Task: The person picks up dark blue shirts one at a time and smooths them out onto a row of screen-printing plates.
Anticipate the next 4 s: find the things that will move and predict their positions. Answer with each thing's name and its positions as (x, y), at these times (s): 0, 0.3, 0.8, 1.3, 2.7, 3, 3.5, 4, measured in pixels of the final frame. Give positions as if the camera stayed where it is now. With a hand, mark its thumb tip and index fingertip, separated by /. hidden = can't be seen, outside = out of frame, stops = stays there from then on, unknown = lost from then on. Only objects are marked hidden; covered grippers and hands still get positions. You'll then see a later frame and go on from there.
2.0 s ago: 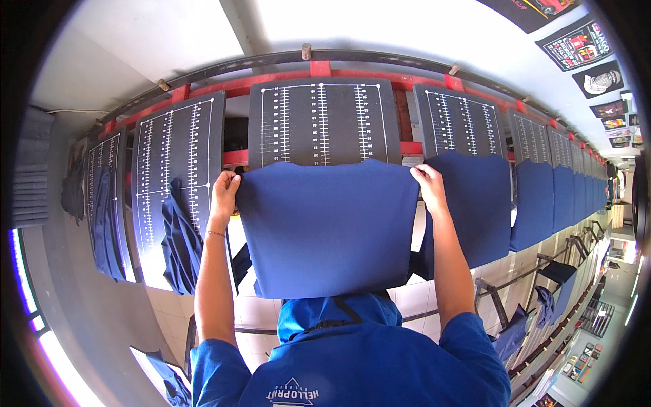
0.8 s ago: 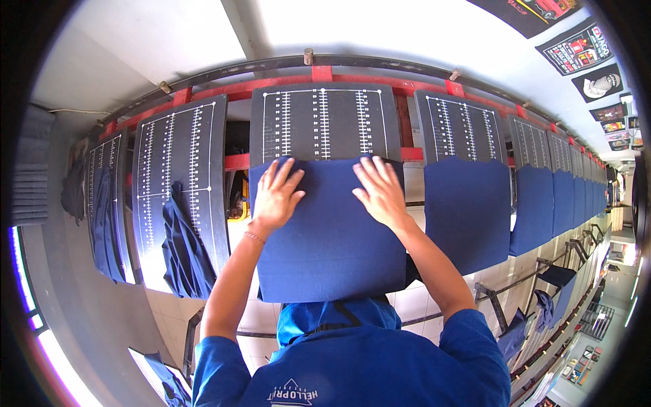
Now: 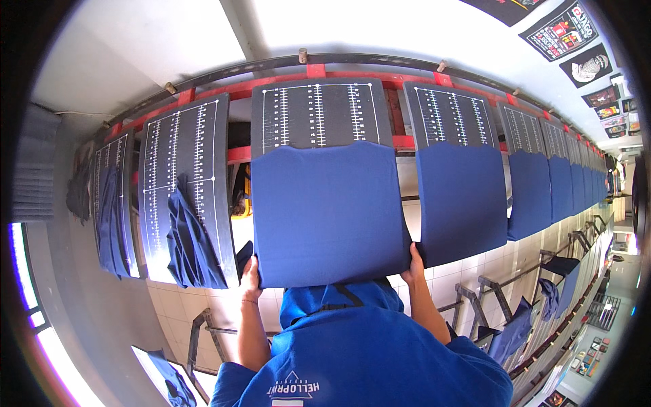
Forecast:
left hand: (251, 255)/(261, 254) (252, 255)/(263, 252) (250, 257)/(261, 253) (255, 272)/(263, 270) (255, 260)/(262, 258) (253, 260)/(262, 261) (255, 281)/(262, 281) (274, 316)/(280, 316)
right hand: (413, 242)/(401, 239) (412, 247)/(401, 244) (417, 245)/(404, 241) (414, 256)/(403, 251) (404, 228)/(394, 227) (397, 211)/(405, 201) (315, 281)/(302, 252) (296, 304)/(273, 283)

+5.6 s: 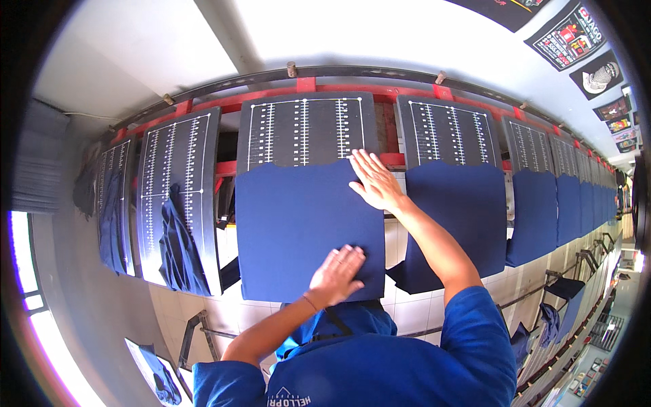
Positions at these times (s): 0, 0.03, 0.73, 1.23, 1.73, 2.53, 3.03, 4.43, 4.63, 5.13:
dark blue shirt: (180, 249) (180, 249) (180, 249) (184, 248) (189, 251) (192, 217) (142, 218) (119, 183) (82, 172) (180, 202)
left hand: (356, 278)/(354, 249) (343, 263)/(337, 234) (272, 243)/(273, 226) (166, 275)/(165, 275) (177, 262)/(175, 260) (173, 269)/(170, 269) (158, 273)/(160, 260) (64, 188)/(61, 179) (44, 215)/(40, 202) (121, 242)/(113, 220)
right hand: (352, 187)/(355, 160) (352, 192)/(360, 164) (274, 212)/(292, 184) (202, 261)/(205, 259) (179, 229)/(181, 230) (175, 291)/(184, 283) (102, 251)/(106, 252) (153, 66)/(152, 60) (89, 134)/(100, 113) (260, 257)/(258, 250)

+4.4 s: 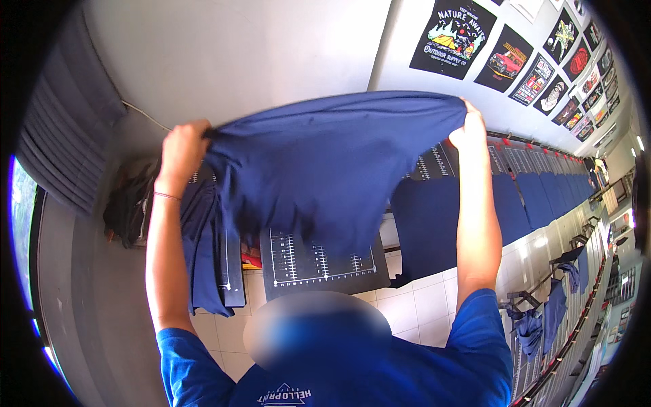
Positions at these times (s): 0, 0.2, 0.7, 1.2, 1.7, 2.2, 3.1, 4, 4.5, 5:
dark blue shirt: (320, 163) (324, 123) (322, 213) (318, 254) (324, 272) (321, 264) (316, 242) (318, 253) (320, 263) (320, 260)
left hand: (208, 144)/(207, 131) (159, 158)/(166, 130) (234, 257)/(230, 227) (264, 313)/(251, 299) (261, 315)/(267, 312) (256, 243)/(259, 248) (250, 268)/(258, 271) (261, 313)/(262, 308) (255, 310)/(256, 310) (249, 233)/(253, 235)
right hand: (464, 97)/(454, 92) (484, 106)/(472, 100) (421, 236)/(413, 236) (407, 307)/(410, 306) (397, 316)/(394, 316) (375, 224)/(381, 218) (392, 240)/(379, 248) (398, 288)/(392, 287) (397, 300)/(393, 300) (379, 218)/(374, 222)

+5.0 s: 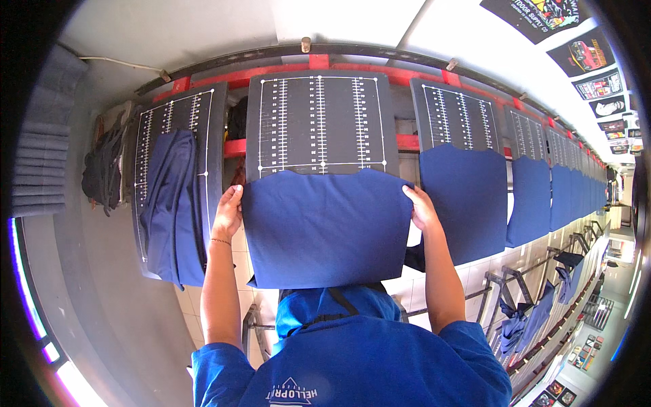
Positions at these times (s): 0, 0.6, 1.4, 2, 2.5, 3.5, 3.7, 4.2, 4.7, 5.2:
dark blue shirt: (325, 229) (326, 223) (324, 215) stops
left hand: (240, 188)/(246, 188) (236, 176)/(237, 179) (237, 154)/(235, 161) (282, 163)/(273, 141) (242, 257)/(253, 253) (243, 165)/(255, 166) (241, 157)/(247, 161) (244, 248)/(261, 248) (244, 252)/(258, 249) (243, 162)/(251, 164)
right hand: (406, 187)/(398, 187) (413, 170)/(411, 171) (406, 151)/(404, 151) (369, 155)/(379, 136) (405, 256)/(391, 253) (407, 167)/(388, 172) (403, 159)/(394, 160) (405, 254)/(389, 252) (413, 258)/(404, 252) (405, 164)/(395, 163)

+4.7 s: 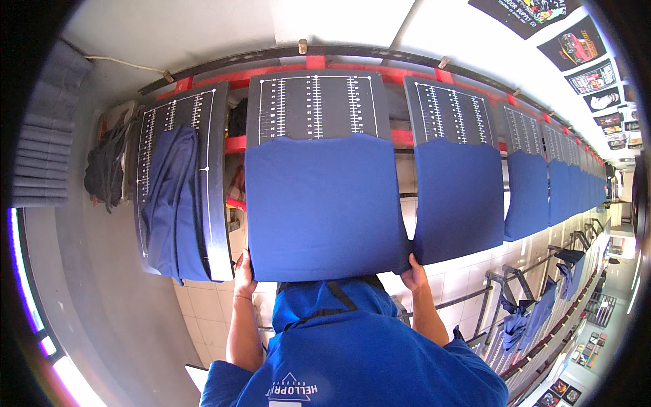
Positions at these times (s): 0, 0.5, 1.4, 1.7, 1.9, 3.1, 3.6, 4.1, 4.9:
left hand: (243, 249)/(257, 246) (241, 160)/(249, 162) (249, 251)/(258, 250) (245, 256)/(257, 251) (244, 255)/(256, 250) (263, 305)/(266, 306) (259, 299)/(250, 295) (290, 174)/(267, 154) (261, 262)/(242, 251)
right hand: (410, 252)/(402, 247) (399, 159)/(389, 159) (406, 250)/(391, 245) (411, 253)/(402, 245) (404, 258)/(397, 258) (287, 269)/(276, 244) (249, 259)/(234, 229) (350, 231)/(361, 203) (329, 270)/(330, 235)

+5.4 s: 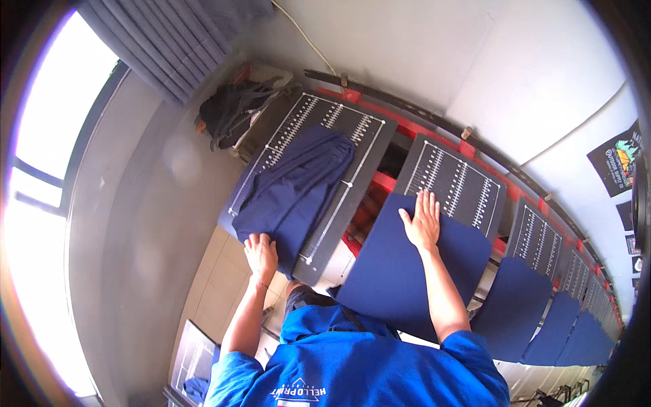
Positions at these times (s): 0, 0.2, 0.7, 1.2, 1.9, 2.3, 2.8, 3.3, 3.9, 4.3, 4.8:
dark blue shirt: (293, 195) (291, 190) (290, 187) (253, 200) (303, 53) (305, 176) (310, 200) (314, 199) (308, 217) (303, 227) (299, 227)
left hand: (272, 243)/(268, 237) (292, 230)/(289, 226) (285, 247)/(278, 225) (171, 159)/(172, 143) (153, 56)/(158, 35) (215, 163)/(221, 157) (205, 239)/(209, 240) (225, 222)/(231, 226) (223, 244)/(223, 246) (225, 226)/(225, 221) (283, 163)/(282, 161)
right hand: (404, 209)/(426, 191) (376, 217)/(382, 215) (295, 222)/(294, 229) (316, 250)/(331, 198) (515, 57)/(503, 49) (370, 263)/(370, 259) (334, 303)/(335, 303) (343, 281)/(337, 277) (335, 308)/(337, 305) (333, 308)/(337, 312) (342, 195)/(350, 188)

